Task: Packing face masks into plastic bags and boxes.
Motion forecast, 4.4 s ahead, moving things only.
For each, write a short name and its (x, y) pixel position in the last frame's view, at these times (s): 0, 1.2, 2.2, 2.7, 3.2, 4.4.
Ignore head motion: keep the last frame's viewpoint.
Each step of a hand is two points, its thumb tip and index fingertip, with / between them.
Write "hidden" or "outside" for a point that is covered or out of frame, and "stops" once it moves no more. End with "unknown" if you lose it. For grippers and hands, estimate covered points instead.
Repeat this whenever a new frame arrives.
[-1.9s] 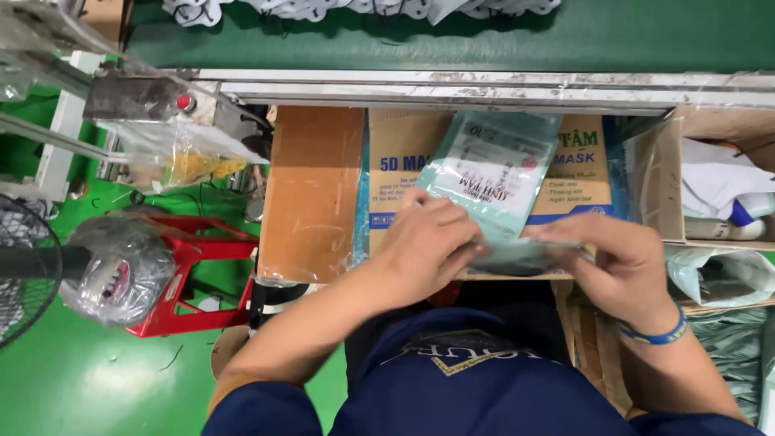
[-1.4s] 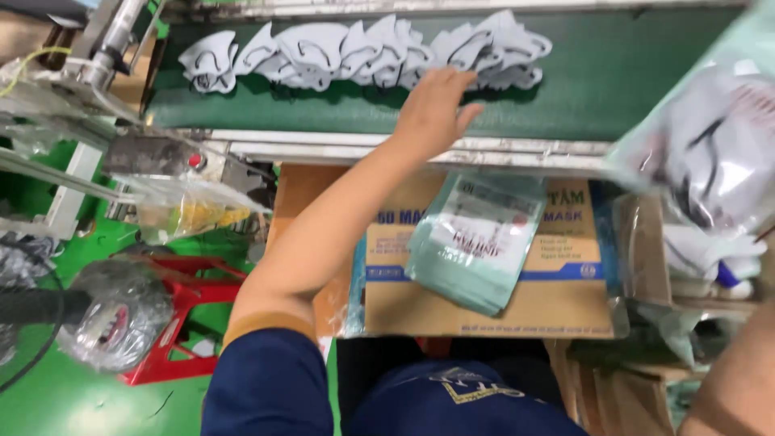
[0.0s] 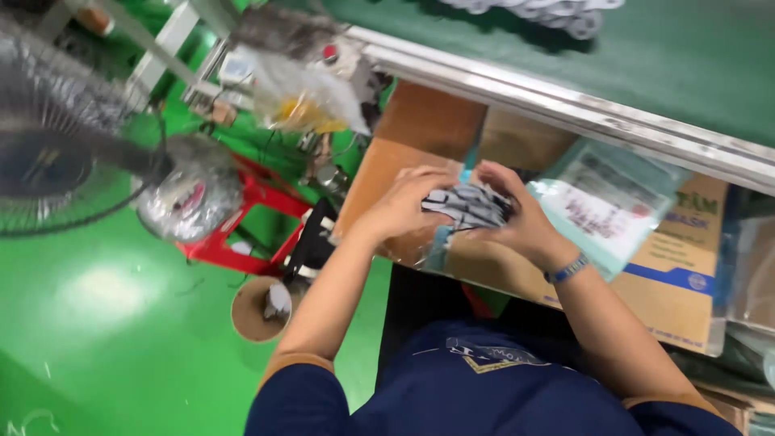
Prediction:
teal plastic mask bag: (602, 208) (602, 208) (576, 199) (564, 230) (583, 227) outside
bunch of grey face masks: (466, 206) (427, 209) (511, 305) (508, 254) (585, 229) outside
left hand: (444, 228)/(459, 178) (419, 225)/(416, 186) (505, 306)/(519, 279) (495, 246)/(505, 223) (517, 253)/(530, 235) (631, 81)/(664, 25)
right hand: (474, 232)/(481, 173) (434, 230)/(441, 206) (558, 237)/(564, 226) (571, 234)/(562, 217) (518, 276)/(526, 246) outside

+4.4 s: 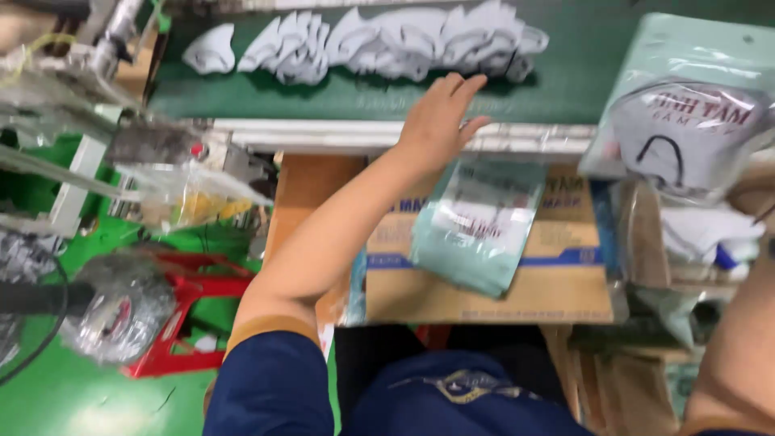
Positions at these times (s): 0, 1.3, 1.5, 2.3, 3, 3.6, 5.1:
teal plastic mask bag: (684, 111) hidden hidden (647, 116) stops
teal plastic mask bag: (478, 222) (478, 222) (478, 222) (478, 222) (475, 223) (477, 258) (482, 341)
bunch of grey face masks: (684, 133) hidden hidden hidden (651, 121) stops
bunch of grey face masks: (487, 42) (353, 271) (343, 277) (339, 362) (465, 338) (437, 260) (480, 353)
left hand: (481, 132)/(485, 87) (359, 307)/(336, 235) (353, 307)/(325, 257) (336, 335)/(344, 300) (449, 326)/(465, 304) (432, 267)/(434, 251) (460, 328)/(450, 318)
right hand: (661, 188)/(678, 179) (386, 301)/(368, 240) (368, 296)/(364, 264) (408, 315)/(400, 293) (484, 245)/(478, 233) (432, 278)/(431, 246) (511, 321)/(505, 310)

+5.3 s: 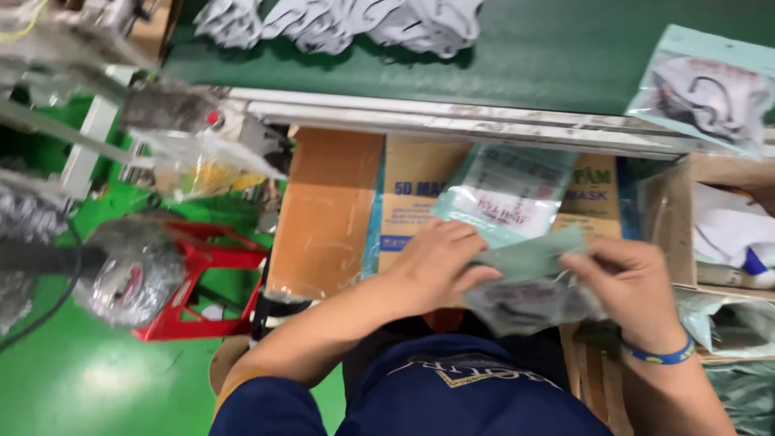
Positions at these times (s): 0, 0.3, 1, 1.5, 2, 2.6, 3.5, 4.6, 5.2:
teal plastic mask bag: (533, 285) (568, 262) outside hidden hidden hidden hidden hidden hidden
bunch of grey face masks: (533, 303) (567, 281) outside hidden hidden hidden hidden hidden hidden
bunch of grey face masks: (424, 23) (424, 23) outside (457, 137) (433, 327) (422, 337) (365, 243) (361, 302) (481, 308)
left hand: (491, 279)/(476, 269) (511, 239)/(491, 227) (437, 16)/(461, 1) (481, 160)/(454, 129) (420, 290)/(437, 267) (406, 328)/(422, 307) (368, 256)/(346, 203) (355, 284)/(363, 260) (473, 304)/(486, 284)
right hand: (566, 268)/(562, 259) (610, 223)/(605, 214) (627, 114)/(643, 83) (442, 198)/(472, 131) (442, 319)/(436, 276) (464, 355)/(455, 324) (387, 263)/(373, 211) (451, 264)/(445, 248) (515, 225)/(512, 212)

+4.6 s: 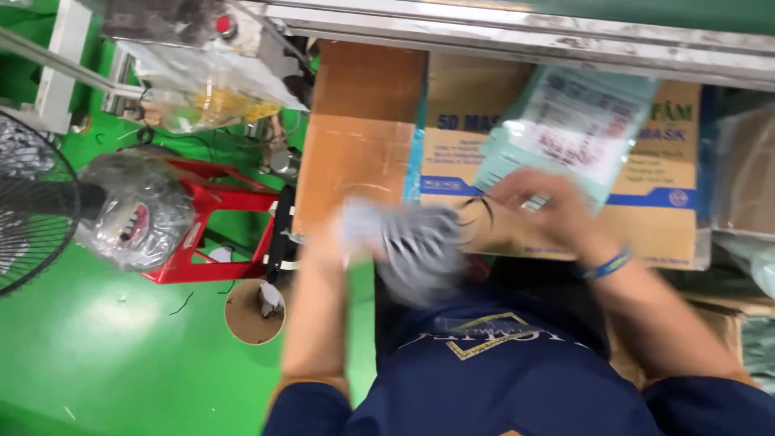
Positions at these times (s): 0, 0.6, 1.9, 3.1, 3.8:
teal plastic mask bag: (572, 133) (570, 130) (589, 291) outside outside
bunch of grey face masks: (409, 246) (521, 250) (570, 283) outside hidden
bunch of grey face masks: hidden hidden hidden outside (553, 61)
left hand: (402, 226)/(407, 201) (519, 249)/(532, 229) (551, 276)/(561, 252) outside (533, 97)/(517, 42)
right hand: (508, 204)/(503, 187) (571, 164)/(570, 149) (539, 270)/(540, 218) outside (533, 121)/(539, 93)

